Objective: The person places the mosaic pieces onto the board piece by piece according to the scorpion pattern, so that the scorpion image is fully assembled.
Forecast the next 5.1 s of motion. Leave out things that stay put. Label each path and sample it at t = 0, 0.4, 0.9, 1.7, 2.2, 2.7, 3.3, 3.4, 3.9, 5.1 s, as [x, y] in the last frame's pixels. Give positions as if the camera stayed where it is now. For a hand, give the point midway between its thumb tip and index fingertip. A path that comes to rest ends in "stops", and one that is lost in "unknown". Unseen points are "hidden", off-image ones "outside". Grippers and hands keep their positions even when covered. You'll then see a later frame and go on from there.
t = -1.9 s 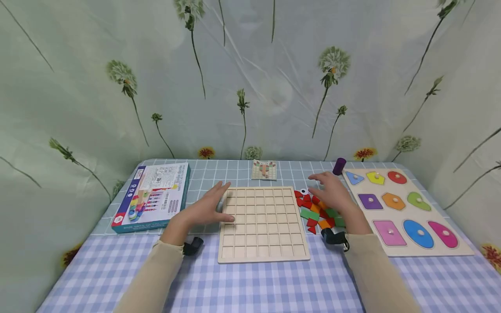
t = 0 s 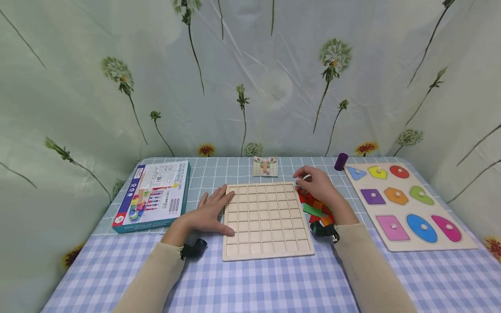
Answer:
white eye tile: [298, 178] [285, 177] [269, 182] [254, 188] stops
white eye tile: hidden hidden [314, 187] [314, 187] [314, 187] [314, 187] [314, 187] [314, 187] [314, 187] [318, 178]
right hand: [294, 180] [281, 178] [265, 180] [250, 184] [248, 188] [249, 188] [275, 177] [279, 175] [310, 177] [312, 183]

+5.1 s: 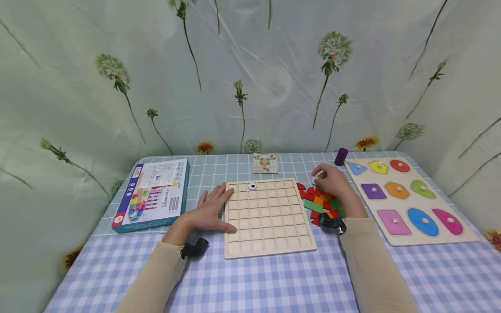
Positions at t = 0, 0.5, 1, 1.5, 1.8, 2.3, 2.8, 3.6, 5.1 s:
white eye tile: [319, 174] [301, 174] [282, 176] [273, 181] [272, 184] stops
right hand: [313, 179] [300, 172] [281, 176] [272, 181] [271, 183] [270, 185] [271, 185] [293, 175] [299, 183]

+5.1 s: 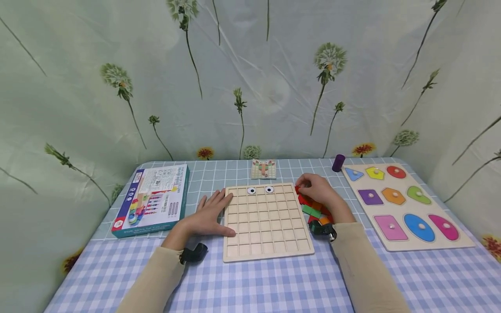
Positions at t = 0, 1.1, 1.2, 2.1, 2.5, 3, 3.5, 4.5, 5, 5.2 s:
red quarter-circle tile: [298, 189] [282, 185] [281, 187] stops
right hand: [297, 188] [280, 185] [280, 186] [277, 189] [279, 191] [291, 183] [301, 186] [307, 195] [303, 189] [301, 189]

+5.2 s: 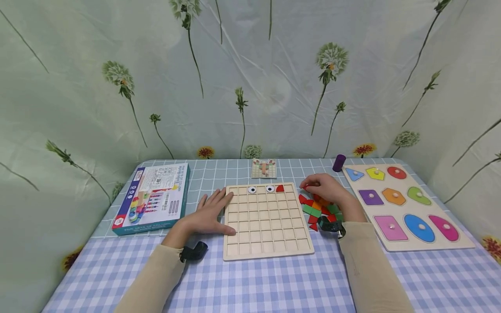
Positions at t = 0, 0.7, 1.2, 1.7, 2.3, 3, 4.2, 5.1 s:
red quarter-circle tile: [305, 187] [296, 191] [292, 193] stops
right hand: [302, 189] [295, 190] [289, 193] [286, 195] [297, 189] [302, 197] [306, 206] [302, 198]

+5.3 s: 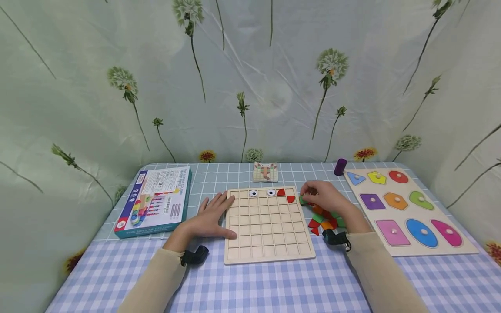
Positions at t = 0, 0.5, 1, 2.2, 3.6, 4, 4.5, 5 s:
green square tile: [303, 200] [296, 193] [287, 197] stops
right hand: [301, 198] [295, 192] [286, 195] [283, 198] [308, 196] [308, 200] stops

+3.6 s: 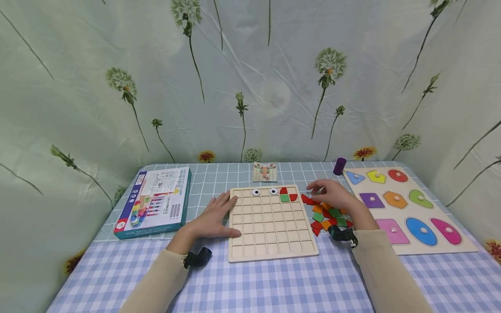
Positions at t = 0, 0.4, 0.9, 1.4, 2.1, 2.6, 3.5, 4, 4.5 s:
red square tile: [310, 202] [310, 202] [309, 201] [310, 200] [302, 192] [297, 187] [281, 194] [278, 198] [277, 197]
right hand: [307, 195] [307, 200] [308, 202] [309, 201] [299, 193] [294, 188] [280, 192] [276, 196] [274, 196]

